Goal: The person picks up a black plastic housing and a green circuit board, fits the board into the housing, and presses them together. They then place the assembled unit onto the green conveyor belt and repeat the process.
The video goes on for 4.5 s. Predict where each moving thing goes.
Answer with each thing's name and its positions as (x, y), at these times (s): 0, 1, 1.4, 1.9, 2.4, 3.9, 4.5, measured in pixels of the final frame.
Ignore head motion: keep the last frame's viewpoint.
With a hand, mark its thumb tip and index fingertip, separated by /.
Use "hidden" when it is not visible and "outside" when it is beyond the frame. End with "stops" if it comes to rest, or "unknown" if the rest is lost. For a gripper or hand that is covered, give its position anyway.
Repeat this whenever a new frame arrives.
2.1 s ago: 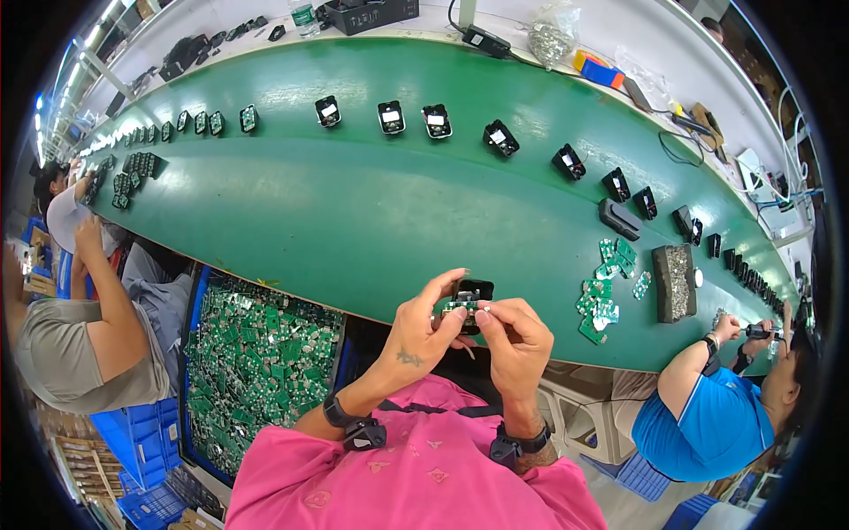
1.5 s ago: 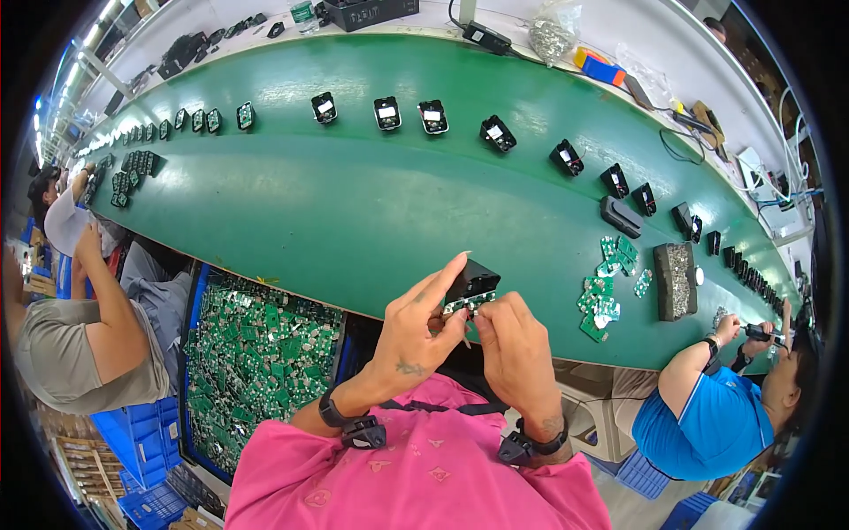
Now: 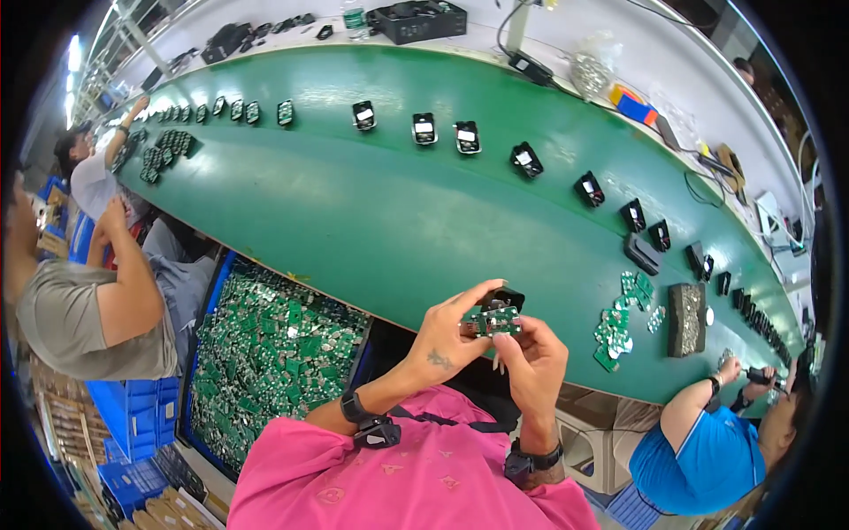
black plastic housing: (501, 303) (510, 321) (517, 322) (510, 319) (476, 293) (381, 114) (381, 114)
green circuit board: (492, 322) (508, 326) (513, 324) (509, 319) (474, 293) (381, 113) (381, 113)
black plastic housing: (363, 115) (363, 115) (363, 115) (363, 115) (363, 115) (402, 185) (454, 250)
left hand: (493, 337)/(500, 282) (495, 329)/(500, 297) (502, 323)/(506, 293) (493, 316)/(497, 289) (463, 292)/(468, 269) (393, 201)/(387, 156) (451, 312)/(446, 278)
right hand: (509, 328)/(509, 321) (515, 315)/(527, 332) (518, 311)/(526, 311) (520, 312)/(521, 293) (483, 289)/(487, 270) (633, 302)/(646, 297) (629, 289)/(639, 280)

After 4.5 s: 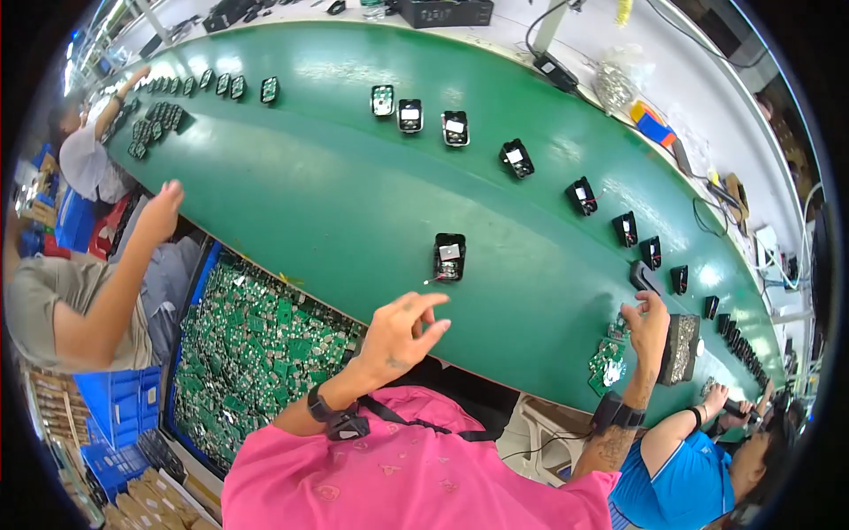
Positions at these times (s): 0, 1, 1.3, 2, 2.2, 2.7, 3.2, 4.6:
black plastic housing: (450, 257) (470, 270) (478, 273) (487, 276) (503, 310) (497, 315) (505, 311) (538, 320)
green circuit board: hidden (480, 304) (487, 308) (501, 308) (501, 308) (502, 315) (508, 314) (525, 335)
left hand: (440, 324)/(439, 287) (464, 304)/(460, 246) (468, 303)/(465, 248) (477, 313)/(475, 249) (494, 342)/(507, 272) (489, 324)/(501, 284) (492, 324)/(504, 282) (503, 347)/(534, 296)
right hand: (624, 310)/(635, 301) (496, 309)/(503, 312) (501, 313)/(508, 316) (513, 308)/(517, 313) (515, 304)/(517, 310) (511, 315)/(521, 310) (510, 323)/(516, 316) (526, 344)/(531, 344)

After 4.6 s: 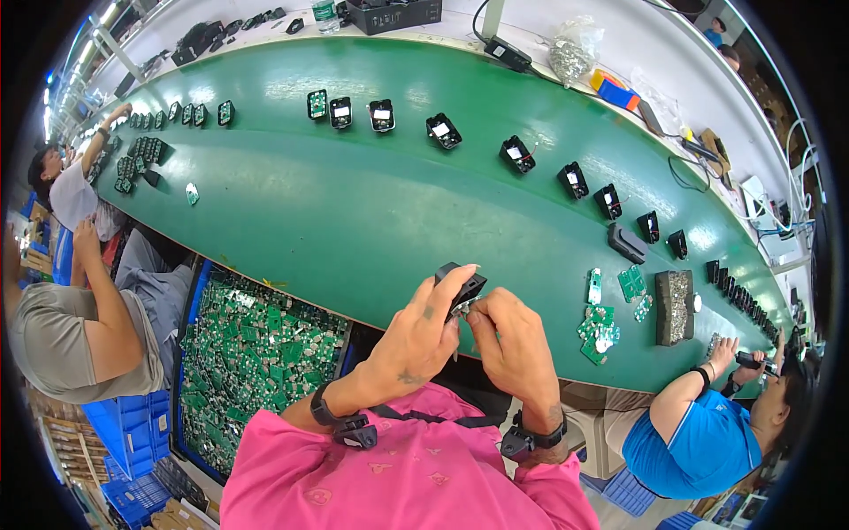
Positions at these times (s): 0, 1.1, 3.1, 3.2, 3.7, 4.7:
black plastic housing: (463, 285) (487, 310) (262, 108) (283, 104) stops
green circuit board: (464, 306) (478, 324) (262, 107) (283, 102) stops
black plastic housing: (341, 113) (341, 113) (341, 113) (341, 113) (387, 164) (517, 287)
green circuit board: (594, 286) (594, 286) (594, 286) (594, 286) (600, 286) (502, 299)
left hand: (451, 323)/(468, 265) (471, 320)/(490, 276) (261, 114)/(256, 106) (292, 104)/(280, 79) (381, 201)/(375, 154) (495, 319)/(487, 259)
right hand: (473, 317)/(479, 317) (490, 323)/(489, 330) (432, 294)/(433, 280) (494, 302)/(496, 295) (597, 295)/(609, 296) (518, 303)/(515, 286)

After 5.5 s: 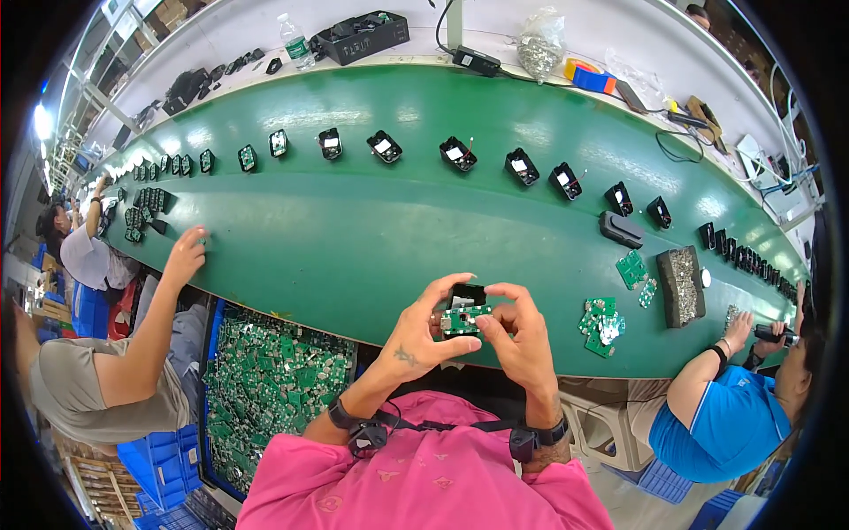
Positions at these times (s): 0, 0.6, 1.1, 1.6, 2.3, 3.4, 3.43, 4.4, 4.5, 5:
black plastic housing: (466, 302) (476, 304) (469, 297) (482, 306) (483, 310) (493, 310) (492, 309) (490, 307) (491, 307) (534, 328)
green circuit board: (464, 319) (469, 314) (466, 309) (478, 323) (491, 327) (506, 327) (505, 326) (542, 346) (528, 360) (554, 357)
left hand: (475, 339)/(466, 275) (471, 328)/(474, 278) (468, 322)/(468, 271) (469, 338)/(485, 280) (473, 342)/(503, 284) (481, 345)/(501, 286) (479, 344)/(500, 286) (500, 334)/(498, 289) (498, 326)/(497, 283) (513, 340)/(518, 290)
right hand: (482, 317)/(486, 296) (482, 321)/(474, 315) (489, 322)/(490, 322) (491, 338)/(499, 337) (496, 343)/(500, 342) (505, 339)/(506, 347) (503, 339)/(505, 346) (505, 321)/(502, 325) (499, 330)/(497, 330) (532, 333)/(534, 339)

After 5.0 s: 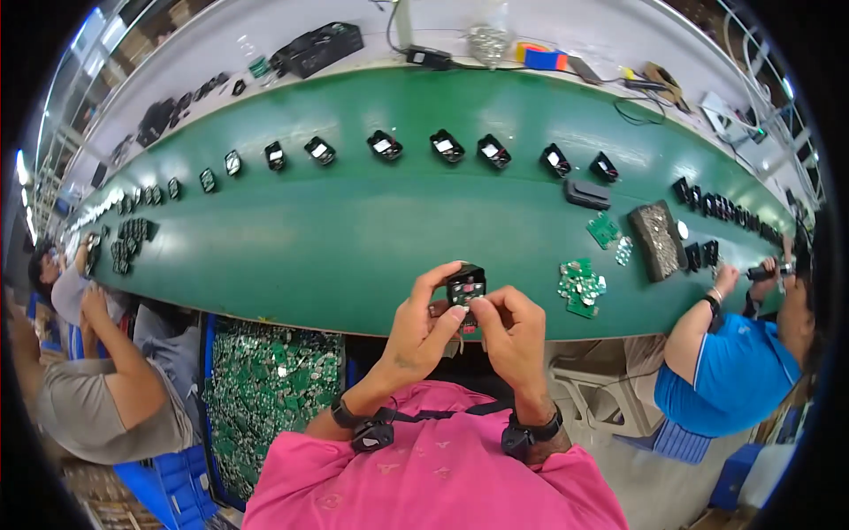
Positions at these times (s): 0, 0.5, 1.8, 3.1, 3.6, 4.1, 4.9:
black plastic housing: (466, 289) (457, 293) (243, 175) (242, 168) stops
green circuit board: (466, 298) (456, 294) (242, 174) (241, 167) stops
black plastic housing: (320, 151) (320, 151) (320, 151) (479, 290) (473, 292) (490, 296) (499, 285)
green circuit board: hidden hidden hidden (584, 263) (584, 272) (541, 270) (502, 288)
left hand: (456, 312)/(453, 260) (446, 296)/(447, 266) (236, 176)/(231, 167) (471, 323)/(467, 269) (474, 324)/(459, 267) (490, 333)/(481, 270) (499, 318)/(498, 271)
right hand: (477, 303)/(482, 310) (468, 289)/(475, 285) (395, 291)/(392, 278) (484, 302)/(489, 298) (577, 288)/(593, 277) (549, 296)/(551, 265) (511, 321)/(503, 288)

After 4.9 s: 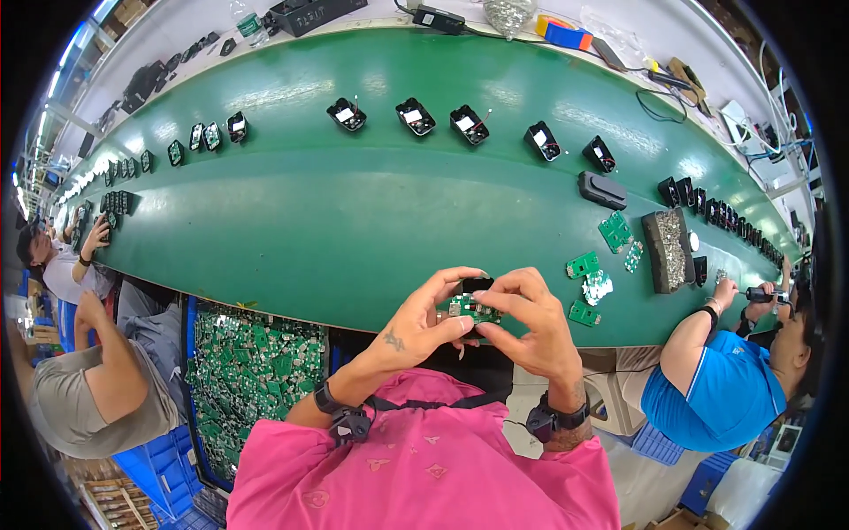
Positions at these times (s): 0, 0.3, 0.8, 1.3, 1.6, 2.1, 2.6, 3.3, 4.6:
black plastic housing: (475, 293) (473, 294) (472, 305) (470, 299) (464, 291) (453, 280) (454, 282) (469, 265) (478, 287)
green circuit board: (474, 307) (470, 312) (486, 311) (470, 309) (467, 307) (464, 303) (460, 302) (449, 309) (467, 309)
left hand: (472, 328)/(476, 271) (471, 330)/(477, 274) (474, 334)/(475, 273) (467, 323)/(475, 276) (465, 317)/(470, 271) (454, 312)/(457, 261) (450, 312)/(448, 257) (456, 315)/(463, 266) (462, 326)/(477, 271)
right hand: (485, 329)/(479, 296) (484, 330)/(484, 298) (501, 329)/(503, 297) (479, 325)/(481, 304) (477, 316)/(481, 310) (481, 311)/(482, 312) (473, 312)/(478, 312) (471, 303)/(475, 307) (496, 290)/(495, 306)

